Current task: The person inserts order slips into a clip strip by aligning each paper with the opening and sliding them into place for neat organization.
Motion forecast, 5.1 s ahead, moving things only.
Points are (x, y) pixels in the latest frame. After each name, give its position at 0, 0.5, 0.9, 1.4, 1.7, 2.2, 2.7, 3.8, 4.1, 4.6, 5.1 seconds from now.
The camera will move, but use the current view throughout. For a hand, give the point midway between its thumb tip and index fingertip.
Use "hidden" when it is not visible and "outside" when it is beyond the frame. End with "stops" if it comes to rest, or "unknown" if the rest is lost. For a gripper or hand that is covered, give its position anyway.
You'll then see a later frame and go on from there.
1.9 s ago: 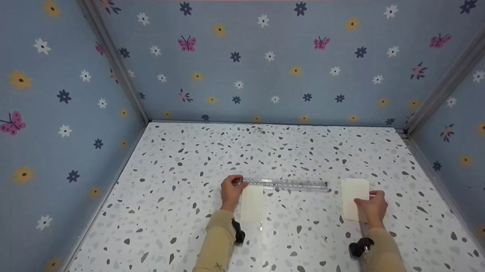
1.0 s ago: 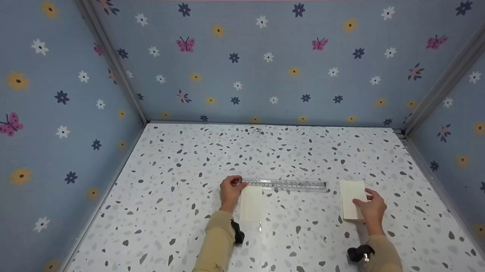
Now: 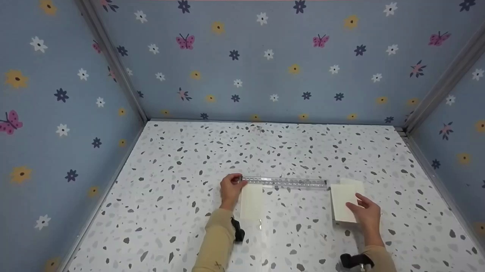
cream paper order slip: (345, 203) (339, 205) (335, 204) (331, 204) (329, 203) (326, 203) (323, 202) (319, 202) (317, 202) (315, 201) (312, 201)
right hand: (346, 195) (339, 196) (336, 196) (331, 195) (329, 193) (327, 193) (324, 192) (320, 192) (319, 192) (316, 192) (313, 192)

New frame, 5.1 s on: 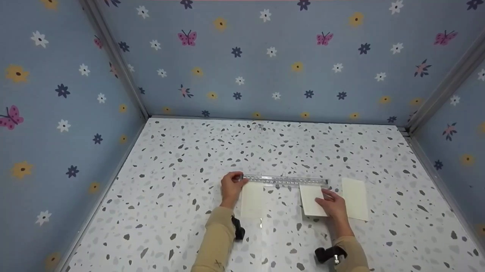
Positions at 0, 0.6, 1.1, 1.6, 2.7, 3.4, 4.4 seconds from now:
cream paper order slip: (313, 200) (310, 201) (308, 200) (305, 200) (298, 199) (294, 199) (288, 199)
right hand: (314, 191) (311, 191) (309, 190) (305, 190) (299, 190) (295, 189) (288, 190)

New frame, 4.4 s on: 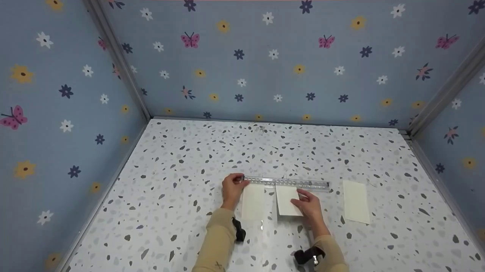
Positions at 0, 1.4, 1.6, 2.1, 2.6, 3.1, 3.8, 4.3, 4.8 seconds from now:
cream paper order slip: (289, 201) (283, 201) (282, 200) (280, 201) (279, 201) stops
right hand: (289, 192) (283, 191) (282, 191) (281, 191) (280, 191) (278, 191) (280, 190) (289, 191) (309, 190)

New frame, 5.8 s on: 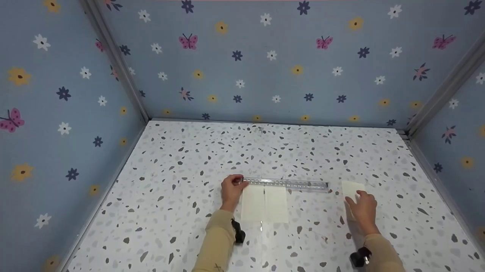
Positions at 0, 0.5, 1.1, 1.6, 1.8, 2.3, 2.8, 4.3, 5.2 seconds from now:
cream paper order slip: (355, 201) (355, 201) (355, 202) (356, 202) (356, 202) (355, 202) (356, 205) (344, 209) (337, 207)
right hand: (348, 191) (353, 193) (354, 197) (354, 197) (354, 197) (358, 196) (359, 193) (345, 197) (339, 195)

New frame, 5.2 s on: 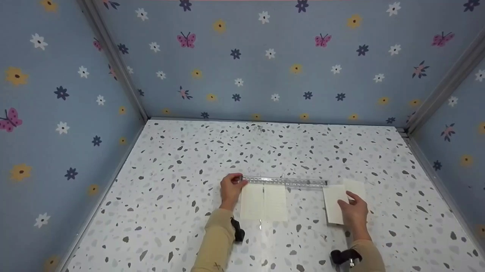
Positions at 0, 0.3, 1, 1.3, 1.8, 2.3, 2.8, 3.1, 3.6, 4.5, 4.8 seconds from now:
cream paper order slip: (336, 205) (335, 204) (330, 204) (328, 205) (325, 205) (322, 204) (320, 204) (319, 203) (316, 203) (312, 203) (310, 203)
right hand: (338, 193) (336, 192) (330, 191) (328, 191) (325, 192) (323, 191) (320, 191) (319, 190) (316, 190) (312, 190) (311, 189)

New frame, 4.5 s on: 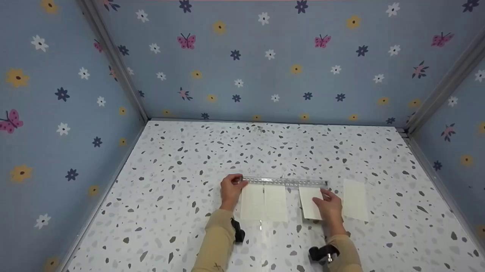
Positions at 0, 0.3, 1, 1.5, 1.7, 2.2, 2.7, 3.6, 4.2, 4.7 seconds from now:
cream paper order slip: (312, 203) (311, 203) (307, 204) (305, 203) (304, 203) (302, 203) (300, 202) stops
right hand: (312, 190) (311, 190) (308, 190) (305, 190) (304, 190) (302, 190) (300, 190) (298, 189) (300, 190) (309, 190)

